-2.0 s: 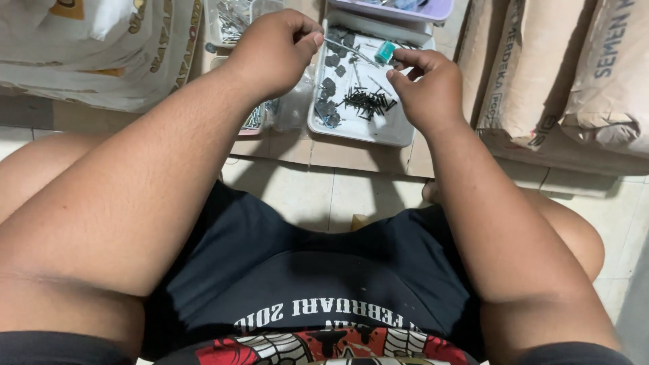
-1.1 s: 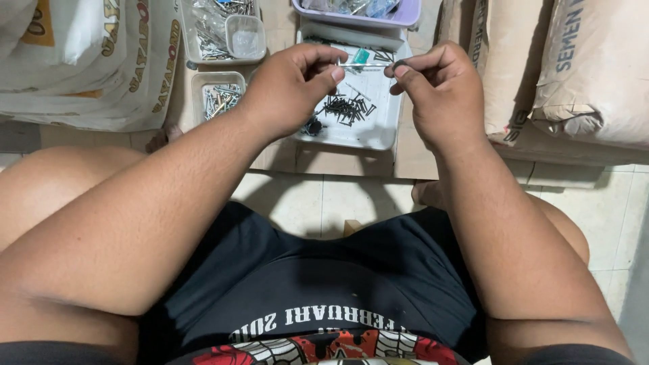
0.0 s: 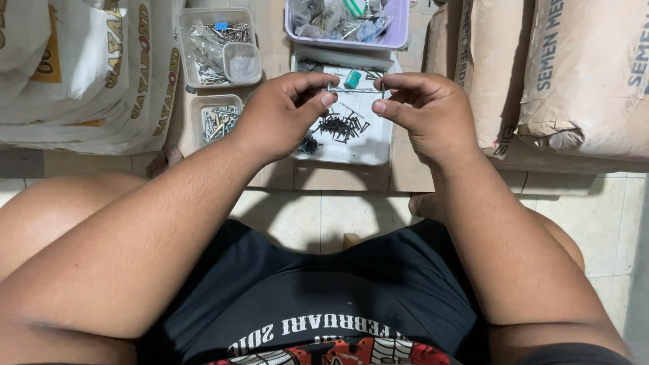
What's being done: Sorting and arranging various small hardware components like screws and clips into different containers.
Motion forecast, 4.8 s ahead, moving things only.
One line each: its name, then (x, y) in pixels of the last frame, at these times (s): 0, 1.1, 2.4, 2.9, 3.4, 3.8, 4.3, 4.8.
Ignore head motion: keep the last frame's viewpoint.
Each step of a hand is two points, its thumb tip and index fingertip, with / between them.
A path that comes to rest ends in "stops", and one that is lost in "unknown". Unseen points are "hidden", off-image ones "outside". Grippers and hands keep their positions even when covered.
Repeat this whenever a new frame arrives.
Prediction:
long silver nail: (355, 90) (356, 100) (346, 101) (340, 110) (345, 108) (346, 113) (348, 109) (346, 117)
dark gray rubber washer: (383, 91) (379, 100) (362, 101) (339, 110) (342, 107) (344, 113) (335, 106) (332, 118)
left hand: (325, 99)/(328, 83) (328, 113)/(332, 93) (327, 110)/(336, 86) (330, 122)/(338, 100) (329, 115)/(336, 97) (332, 119)/(342, 98) (338, 131)/(342, 85) (329, 125)/(333, 114)
right hand: (373, 107)/(389, 79) (369, 109)/(382, 92) (364, 106)/(365, 94) (348, 116)/(346, 108) (354, 115)/(351, 108) (352, 119)/(351, 110) (363, 111)/(364, 107) (360, 113)/(362, 116)

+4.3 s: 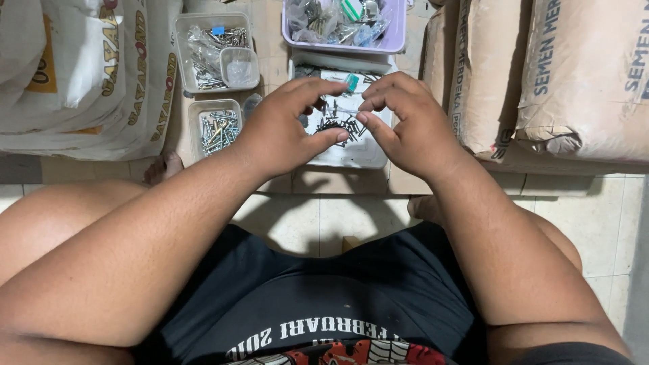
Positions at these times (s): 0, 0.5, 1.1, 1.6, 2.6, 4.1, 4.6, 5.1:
long silver nail: (349, 112) (348, 120) (351, 121) (358, 120) (351, 121) (336, 91) stops
dark gray rubber washer: (336, 108) (334, 121) (336, 129) (333, 144) (331, 132) (322, 83) stops
left hand: (339, 134)/(343, 88) (330, 128)/(334, 117) (330, 133)/(330, 123) (338, 166)/(336, 150) (339, 153)/(334, 132) (293, 168)/(304, 84) (292, 166)/(293, 90) (291, 162)/(291, 94)
right hand: (364, 114)/(366, 110) (361, 116)/(363, 119) (364, 107)/(365, 131) (363, 114)/(368, 136) (362, 116)/(363, 125) (354, 107)/(361, 105) (349, 99)/(358, 99) (371, 119)/(375, 118)

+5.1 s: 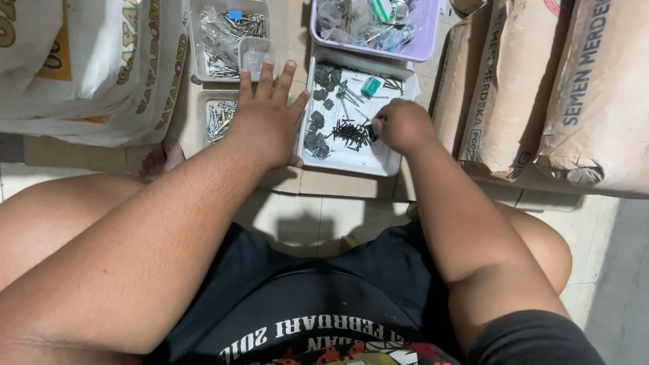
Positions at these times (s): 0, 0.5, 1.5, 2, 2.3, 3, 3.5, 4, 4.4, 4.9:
long silver nail: hidden hidden hidden hidden hidden hidden (298, 104) (303, 107) (304, 108) (319, 105)
left hand: (298, 160)/(303, 90) (295, 162)/(297, 95) (297, 163)/(295, 100) (302, 164)/(304, 106) (313, 154)/(324, 85) (298, 99)/(293, 99) (280, 111)/(277, 104) (287, 113)/(285, 109) (288, 113)/(286, 110) (296, 106)/(294, 104)
right hand: (378, 122)/(381, 121) (385, 126)/(385, 128) (384, 124)/(385, 126) (382, 124)/(384, 122) (363, 112)/(364, 114) (338, 114)/(334, 116) (340, 119)/(340, 111) (332, 117)/(335, 113) (334, 115)/(336, 112) (345, 110)/(336, 111)

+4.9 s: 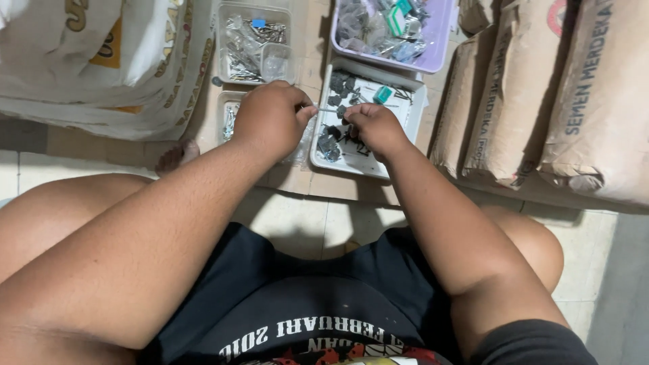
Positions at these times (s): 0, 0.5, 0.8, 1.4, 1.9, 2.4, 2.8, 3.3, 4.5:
long silver nail: (329, 112) (383, 116) (401, 121) (399, 131) (394, 128) (398, 112) (399, 122) (394, 131) (388, 144)
dark gray rubber washer: (350, 118) (403, 117) (435, 131) (427, 140) (413, 138) (422, 114) (418, 124) (399, 131) (382, 144)
left hand: (306, 112)/(303, 110) (355, 114)/(356, 115) (374, 115)/(375, 118) (375, 123)/(377, 126) (367, 117)/(369, 120) (364, 107)/(368, 109) (371, 114)/(374, 112) (383, 130)/(389, 124) (383, 151)/(394, 138)
right hand: (351, 117)/(343, 118) (410, 122)/(403, 115) (443, 140)/(436, 138) (436, 140)/(429, 142) (420, 137)/(417, 142) (419, 123)/(430, 104) (415, 133)/(424, 117) (397, 145)/(405, 128) (399, 146)/(395, 143)

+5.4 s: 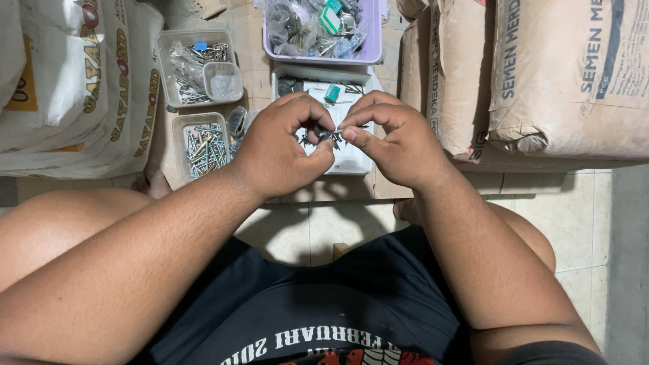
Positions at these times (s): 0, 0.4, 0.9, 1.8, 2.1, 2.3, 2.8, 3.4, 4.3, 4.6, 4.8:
long silver nail: (338, 133) (338, 131) (349, 122) (349, 122) (336, 125) (330, 127) (326, 126) (350, 106) (325, 108) stops
dark gray rubber washer: (324, 134) (324, 133) (335, 121) (331, 122) (325, 120) (319, 121) (312, 116) (334, 102) (312, 100) stops
left hand: (324, 139)/(330, 128) (323, 140)/(329, 127) (327, 139)/(326, 105) (334, 135)/(328, 110) (327, 121)/(326, 108) (322, 125)/(322, 115) (306, 122)/(312, 112) (303, 152)/(290, 46) (266, 160)/(301, 113) (258, 159)/(298, 113) (257, 158)/(290, 113)
right hand: (345, 132)/(342, 127) (344, 131)/(342, 127) (357, 126)/(353, 126) (353, 125)/(354, 125) (345, 127)/(348, 129) (337, 130)/(342, 133) (338, 135)/(340, 138) (361, 118)/(368, 116) (334, 114)/(339, 115) (350, 108)/(352, 100) (352, 113)/(355, 106)

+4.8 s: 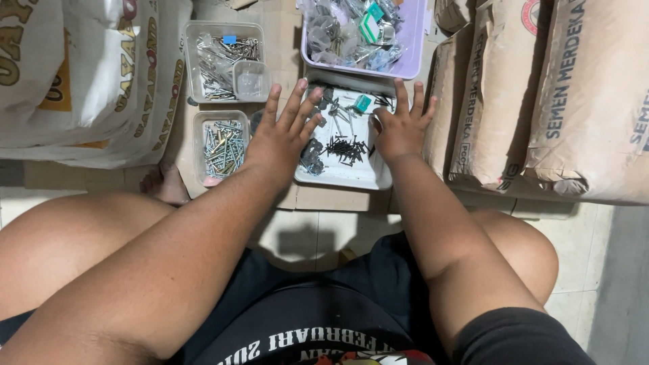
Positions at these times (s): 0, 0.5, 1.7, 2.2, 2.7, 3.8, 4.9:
long silver nail: hidden hidden (350, 165) (317, 147) (305, 124) (301, 129) (300, 128)
left hand: (276, 158)/(315, 116) (280, 156)/(318, 115) (338, 155)/(344, 149) (310, 163)/(307, 158) (290, 143)/(281, 141) (280, 135)/(275, 137) (280, 134)/(275, 135)
right hand: (373, 121)/(377, 114) (383, 125)/(381, 123) (358, 164)/(351, 162) (322, 146)/(333, 106) (329, 116)/(333, 106) (322, 103)/(330, 90) (318, 111)/(325, 104)

